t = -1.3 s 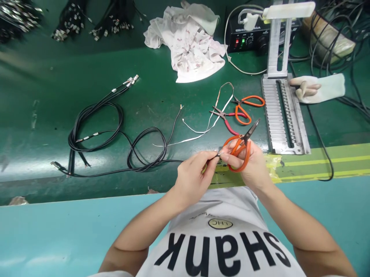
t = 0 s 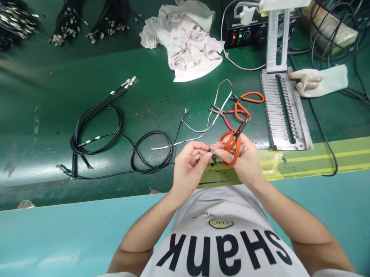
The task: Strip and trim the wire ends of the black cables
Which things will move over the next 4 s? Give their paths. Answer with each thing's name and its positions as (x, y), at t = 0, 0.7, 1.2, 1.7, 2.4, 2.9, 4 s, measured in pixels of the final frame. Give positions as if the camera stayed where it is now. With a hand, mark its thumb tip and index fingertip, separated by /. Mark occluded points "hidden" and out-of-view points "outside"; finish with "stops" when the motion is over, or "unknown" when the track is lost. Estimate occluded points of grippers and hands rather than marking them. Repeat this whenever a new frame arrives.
large orange-handled scissors: (234, 145) (233, 145) (233, 145) (235, 147) (219, 145) (222, 147) (224, 147)
left hand: (215, 154)/(208, 151) (211, 153)/(209, 151) (212, 153)/(212, 151) (212, 154)/(211, 152) (207, 155)/(196, 143) (211, 149)/(210, 148) (206, 147)/(209, 148)
right hand: (215, 153)/(224, 142) (216, 153)/(225, 144) (218, 153)/(226, 144) (218, 154)/(227, 145) (204, 156)/(216, 144) (206, 158)/(215, 147) (208, 157)/(217, 147)

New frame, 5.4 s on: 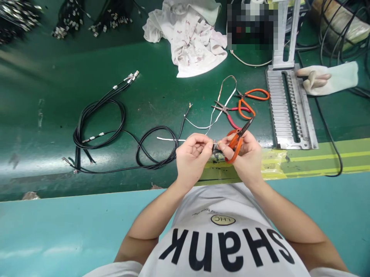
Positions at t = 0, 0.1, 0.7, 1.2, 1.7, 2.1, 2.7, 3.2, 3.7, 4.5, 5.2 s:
large orange-handled scissors: (237, 142) (239, 140) (235, 142) (236, 141) (239, 137) (234, 140) (238, 156) (234, 167) stops
left hand: (213, 143)/(211, 145) (212, 143)/(211, 145) (217, 145)/(215, 144) (213, 145)/(212, 145) (220, 150)/(221, 150) (220, 150)/(219, 151) (212, 147)/(213, 146) (214, 149)/(213, 149) (215, 149)/(213, 149) stops
right hand: (219, 148)/(229, 140) (222, 146)/(232, 139) (216, 149)/(228, 140) (218, 146)/(228, 139) (222, 141)/(232, 135) (217, 145)/(227, 138) (233, 156)/(226, 156) (227, 161)/(224, 182) (225, 162)/(223, 180) (224, 161)/(228, 180) (226, 157)/(228, 185)

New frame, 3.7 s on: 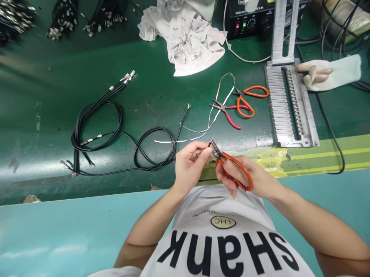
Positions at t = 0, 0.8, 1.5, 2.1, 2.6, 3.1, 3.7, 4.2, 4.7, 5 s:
large orange-handled scissors: (231, 167) (230, 165) (231, 167) (232, 166) (241, 148) (229, 143) (233, 147) (240, 172) (232, 171) (233, 171)
left hand: (213, 150)/(211, 149) (213, 148)/(212, 148) (215, 148)/(213, 151) (218, 148)/(215, 150) (203, 145)/(206, 145) (196, 145)/(200, 146) (212, 156)/(214, 163) (204, 152)/(207, 147) (203, 156)/(209, 148) (202, 157)/(209, 148)
right hand: (222, 163)/(221, 182) (222, 163)/(227, 181) (224, 158)/(227, 186) (218, 164)/(228, 179) (227, 149)/(232, 143) (222, 149)/(227, 144) (209, 154)/(222, 151) (234, 168)/(233, 191) (229, 160)/(230, 195) (228, 160)/(236, 192)

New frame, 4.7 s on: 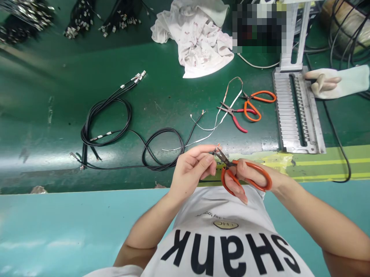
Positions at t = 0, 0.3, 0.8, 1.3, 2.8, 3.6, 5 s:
large orange-handled scissors: (242, 172) (242, 172) (244, 172) (251, 174) (249, 181) (251, 182) (263, 149)
left hand: (213, 156)/(219, 149) (213, 157)/(219, 149) (213, 157)/(219, 150) (214, 154)/(221, 147) (218, 155)/(222, 153) (227, 160)/(229, 157) (219, 152)/(228, 154)
right hand: (240, 161)/(238, 195) (239, 161)/(244, 193) (232, 170)/(247, 191) (245, 165)/(245, 196) (241, 185)/(244, 202) (249, 174)/(249, 204) (273, 154)/(267, 155)

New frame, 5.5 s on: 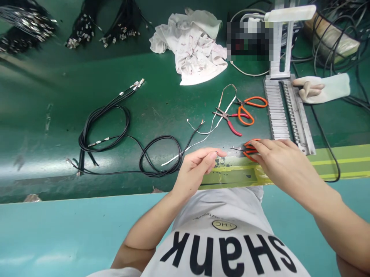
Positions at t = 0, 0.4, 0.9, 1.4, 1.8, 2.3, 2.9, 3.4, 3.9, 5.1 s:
large orange-handled scissors: (249, 149) (255, 148) (255, 148) (250, 149) (246, 177) (237, 178) (240, 177) (241, 176) (249, 180) (256, 148)
left hand: (215, 153)/(223, 156) (218, 158)/(220, 156) (221, 159)/(216, 161) (218, 155)/(220, 144) (215, 157)/(220, 150) (215, 160)/(220, 152) (217, 162)/(221, 154) (218, 160)/(223, 154) (213, 154)/(218, 145) (220, 155)/(227, 156)
right hand: (259, 155)/(251, 146) (226, 154)/(220, 146) (213, 155)/(214, 156) (264, 155)/(255, 148) (246, 183)/(238, 184) (247, 174)/(234, 199) (240, 173)/(237, 196) (232, 184)/(241, 196) (245, 179)/(243, 197) (260, 153)/(261, 145)

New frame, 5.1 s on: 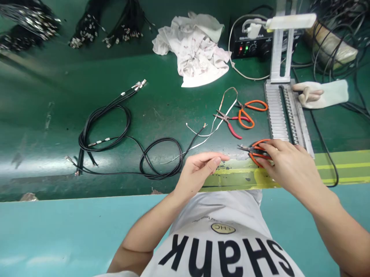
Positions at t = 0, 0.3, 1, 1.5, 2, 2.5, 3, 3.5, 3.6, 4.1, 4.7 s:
large orange-handled scissors: (256, 152) (259, 150) (266, 146) stops
coiled black cable: (161, 160) (155, 161) (151, 162) (149, 166) (150, 164) (152, 166) (149, 165) (156, 162) (157, 161) stops
thin white strip: (214, 127) (214, 127) (214, 127) (210, 129) (213, 127) (213, 129) (203, 96) (224, 153) stops
left hand: (220, 159)/(227, 159) (215, 159)/(220, 164) (217, 163)/(220, 169) (222, 172)/(220, 172) (217, 174)/(217, 176) (218, 178)/(218, 179) (214, 176)/(214, 177) (219, 163)/(220, 150) (222, 164)/(220, 159) (218, 158)/(212, 162) (222, 158)/(217, 161)
right hand: (260, 157)/(261, 148) (240, 145)/(238, 139) (230, 130)/(236, 117) (212, 128)/(213, 131) (230, 162)/(228, 164) (207, 124)/(209, 126) (209, 98)/(207, 102) (233, 166)/(232, 161) (233, 167)/(231, 162) (233, 169)/(231, 173) (233, 176)/(230, 178)

